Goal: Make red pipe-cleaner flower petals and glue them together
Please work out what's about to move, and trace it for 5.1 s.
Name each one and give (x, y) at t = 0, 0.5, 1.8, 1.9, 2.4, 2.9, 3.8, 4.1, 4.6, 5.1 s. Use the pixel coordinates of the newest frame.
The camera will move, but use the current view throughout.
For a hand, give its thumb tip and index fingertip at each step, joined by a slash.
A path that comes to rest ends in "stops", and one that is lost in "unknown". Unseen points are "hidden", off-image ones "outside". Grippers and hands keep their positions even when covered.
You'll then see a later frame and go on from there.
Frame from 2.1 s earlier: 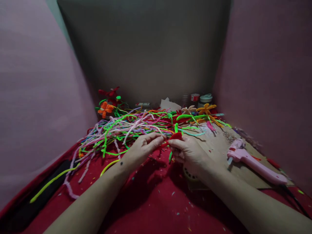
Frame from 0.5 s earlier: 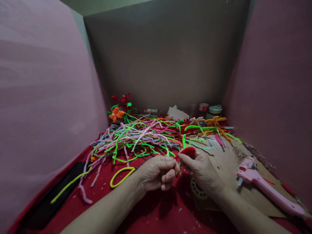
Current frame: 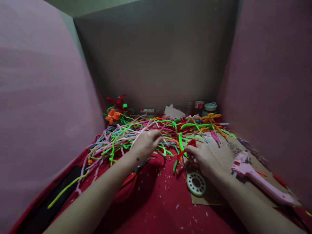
folded red pipe-cleaner petal: (188, 146) (196, 146) (190, 161) (190, 158) (190, 158) (190, 158) (190, 158) hidden hidden hidden
long red pipe cleaner: hidden hidden (171, 120) (171, 121) (172, 128) (192, 117) (185, 128) (169, 142) (170, 140) (171, 147)
left hand: (162, 138)/(163, 139) (169, 135)/(171, 135) (169, 123)/(171, 124) (170, 125)/(172, 126) (171, 134)/(173, 135) (167, 137)/(169, 136) (148, 125)/(147, 120) (181, 149)/(180, 140) (175, 143)/(173, 146) (179, 156)/(179, 152)
right hand: (185, 148)/(191, 153) (193, 146)/(194, 155) (190, 147)/(198, 160) (192, 145)/(196, 154) (171, 125)/(172, 129) (200, 118)/(198, 121) (197, 132)/(198, 132) (186, 137)/(189, 137) (174, 152)/(176, 154) (175, 163)/(175, 164)

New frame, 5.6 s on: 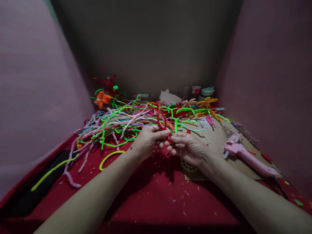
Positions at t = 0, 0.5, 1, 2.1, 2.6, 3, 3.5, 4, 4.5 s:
long red pipe cleaner: (163, 125) (163, 124) (166, 129) (165, 129) (165, 130) (165, 129) (165, 132) (162, 144) (159, 137)
left hand: (171, 132)/(170, 135) (170, 130)/(170, 133) (171, 130)/(165, 134) (172, 132)/(163, 138) (171, 132)/(165, 140) (173, 133)/(165, 138) (174, 138)/(179, 136) (170, 141)/(173, 139) (168, 137)/(169, 140)
right hand: (171, 140)/(171, 140) (170, 140)/(173, 138) (169, 139)/(167, 140) (167, 141)/(168, 147) (169, 142)/(169, 147) (171, 139)/(171, 144) (174, 139)/(176, 141) (171, 140)/(174, 145) (171, 140)/(174, 146)

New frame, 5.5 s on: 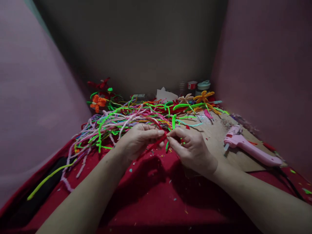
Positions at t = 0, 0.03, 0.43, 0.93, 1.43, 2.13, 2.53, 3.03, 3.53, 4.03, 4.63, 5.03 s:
long red pipe cleaner: (159, 139) (160, 127) (153, 135) (164, 120) (162, 120) (166, 136) (168, 132) (174, 125) (175, 125) (176, 126) (180, 125) (181, 125)
left hand: (164, 135)/(164, 140) (164, 134)/(164, 139) (167, 136)/(167, 137) (166, 132)/(161, 140) (166, 135)/(162, 143) (167, 135)/(166, 140) (168, 131)/(167, 134) (168, 132)/(169, 133) (168, 136)/(167, 142) (169, 138)/(171, 140) (172, 136)/(172, 138) (171, 137)/(171, 137)
right hand: (170, 138)/(169, 143) (170, 137)/(169, 142) (169, 136)/(171, 143) (169, 136)/(168, 141) (168, 137)/(162, 134) (167, 142)/(168, 148) (170, 135)/(174, 141) (176, 128)/(179, 132) (175, 127)/(180, 133) (178, 125)/(177, 126) (182, 125)/(184, 126) (183, 124)/(184, 125)

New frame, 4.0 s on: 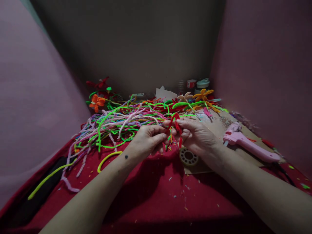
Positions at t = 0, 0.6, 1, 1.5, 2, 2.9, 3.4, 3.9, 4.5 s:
long red pipe cleaner: (175, 124) (179, 123) (180, 123) (178, 124) (175, 129) (172, 132) stops
scissors with yellow and red handles: (111, 157) (111, 157) (111, 157) (111, 157) (111, 157) (116, 163) (141, 173) (143, 172) (145, 171)
left hand: (169, 136)/(170, 138) (171, 134)/(172, 136) (171, 135)/(170, 135) (170, 133)/(170, 137) (161, 138)/(163, 139) (114, 173)/(118, 161) (134, 192)/(146, 169) unknown
right hand: (177, 123)/(176, 124) (181, 122)/(183, 123) (181, 122)/(183, 123) (180, 124)/(182, 123) (178, 133)/(179, 131) (175, 135)/(176, 135) stops

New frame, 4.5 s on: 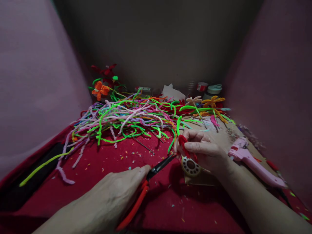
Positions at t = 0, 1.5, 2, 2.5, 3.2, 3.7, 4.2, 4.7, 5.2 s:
long red pipe cleaner: (183, 143) (182, 146) (181, 147) (180, 149) (180, 152) (180, 149) (180, 150) (178, 148) (180, 145)
scissors with yellow and red handles: (147, 177) hidden (146, 179) (144, 180) (144, 177) (140, 181) (129, 168) (116, 154) (116, 154)
right hand: (187, 146)/(187, 146) (186, 149)/(186, 147) (185, 150)/(185, 147) (184, 153)/(184, 150) (184, 155)/(184, 153) (184, 150)/(184, 148) (186, 154)/(184, 150) (181, 152)/(183, 151) (182, 147)/(185, 143)

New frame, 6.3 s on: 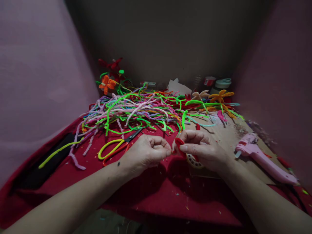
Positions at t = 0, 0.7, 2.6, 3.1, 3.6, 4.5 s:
scissors with yellow and red handles: (123, 143) (123, 143) (141, 174) (141, 174) (142, 170) hidden
left hand: (173, 152)/(170, 154) (171, 148)/(169, 150) (125, 178)/(139, 172) (127, 180)/(141, 170) (125, 177)/(140, 168) unknown
right hand: (180, 148)/(181, 148) (182, 143)/(184, 142) (180, 148)/(182, 147) (179, 148)/(181, 147) (179, 149)/(180, 148) (183, 148)/(185, 146)

